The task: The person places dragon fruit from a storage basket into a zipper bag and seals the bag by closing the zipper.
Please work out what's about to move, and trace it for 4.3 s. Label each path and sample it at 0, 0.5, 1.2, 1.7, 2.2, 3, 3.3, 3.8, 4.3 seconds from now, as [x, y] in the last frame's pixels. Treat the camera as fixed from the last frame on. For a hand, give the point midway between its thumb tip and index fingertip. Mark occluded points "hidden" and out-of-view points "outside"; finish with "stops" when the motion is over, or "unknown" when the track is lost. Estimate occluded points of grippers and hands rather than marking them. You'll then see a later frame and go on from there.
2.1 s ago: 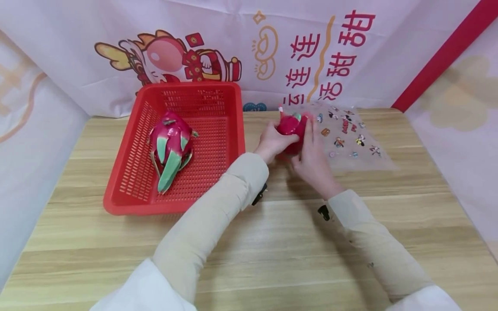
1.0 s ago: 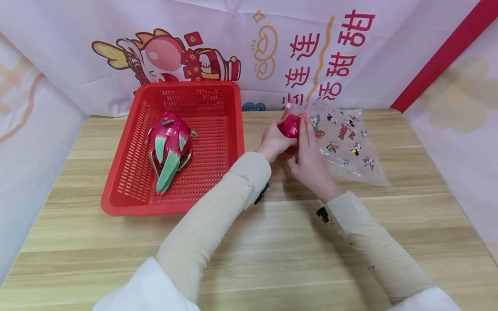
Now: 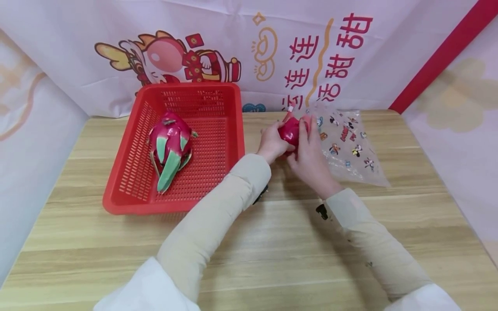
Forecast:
right hand: [293, 136] [298, 133] [304, 129] [295, 133] unknown

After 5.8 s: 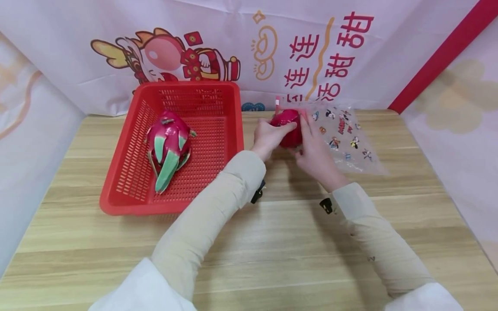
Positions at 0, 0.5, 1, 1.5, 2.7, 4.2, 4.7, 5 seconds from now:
right hand: [294, 132] [293, 133] [293, 134] [293, 135] [291, 144] [281, 134] [283, 138] [279, 138]

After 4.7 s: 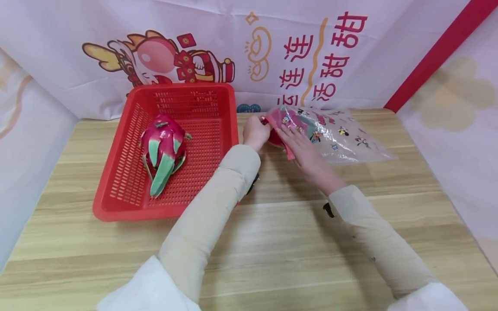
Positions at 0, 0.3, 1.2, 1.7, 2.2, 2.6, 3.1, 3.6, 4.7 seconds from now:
pink dragon fruit: [286, 125] [287, 126] [286, 128] [284, 137] stops
left hand: [266, 121] [268, 121] [264, 118] [271, 100] [245, 119] [194, 120] [172, 130] [166, 135] [156, 139]

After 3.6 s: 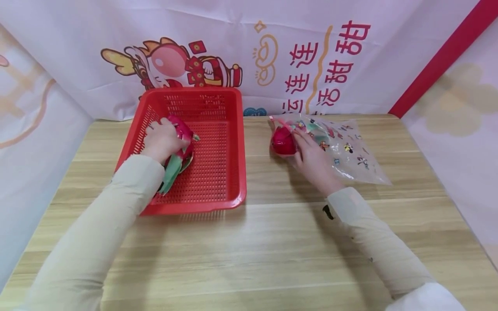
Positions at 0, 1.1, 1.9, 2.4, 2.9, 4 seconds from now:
pink dragon fruit: [176, 145] [176, 143] [186, 136] [187, 137] [184, 134] [214, 106]
clear cartoon-printed zipper bag: [329, 147] [329, 147] [329, 147] [329, 147] [329, 146] [334, 137]
left hand: [175, 135] [166, 139] [178, 133] [178, 133] [175, 132] [202, 106]
right hand: [290, 142] [289, 141] [290, 141] [289, 140] [290, 141] [298, 128]

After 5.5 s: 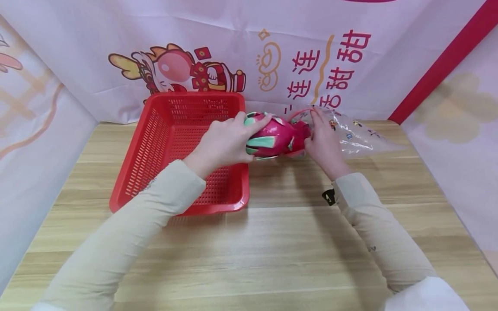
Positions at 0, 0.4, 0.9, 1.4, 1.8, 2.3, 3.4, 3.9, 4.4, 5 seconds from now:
pink dragon fruit: [269, 136] [281, 142] [282, 139] [283, 136] [282, 136] [285, 138] [293, 138] stops
clear cartoon-printed zipper bag: [339, 134] [342, 134] [341, 136] [340, 139] [338, 144] [339, 146] [341, 143] stops
left hand: [260, 140] [271, 146] [272, 140] [274, 135] [271, 139] [273, 140] [281, 139] [284, 139] [276, 137] [278, 133]
right hand: [307, 124] [307, 126] [302, 131] [296, 131] [288, 135] [294, 137] [293, 140] stops

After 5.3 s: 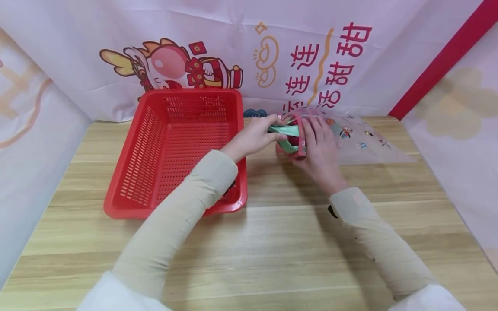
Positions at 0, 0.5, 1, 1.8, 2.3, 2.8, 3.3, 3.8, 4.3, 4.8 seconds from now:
pink dragon fruit: [298, 136] [301, 136] [302, 142] [303, 144] [305, 144] [306, 144] [308, 145] [319, 148] [322, 149] [325, 147]
clear cartoon-printed zipper bag: [341, 137] [338, 138] [334, 147] [334, 149] [334, 144] [335, 142] [335, 143] stops
left hand: [283, 132] [280, 124] [280, 128] [283, 134] [280, 132] [280, 132] [284, 137] [292, 145] [283, 144] [270, 126]
right hand: [293, 139] [295, 136] [294, 144] [293, 149] [295, 146] [293, 143] [293, 146] [290, 144] [293, 148] [306, 136]

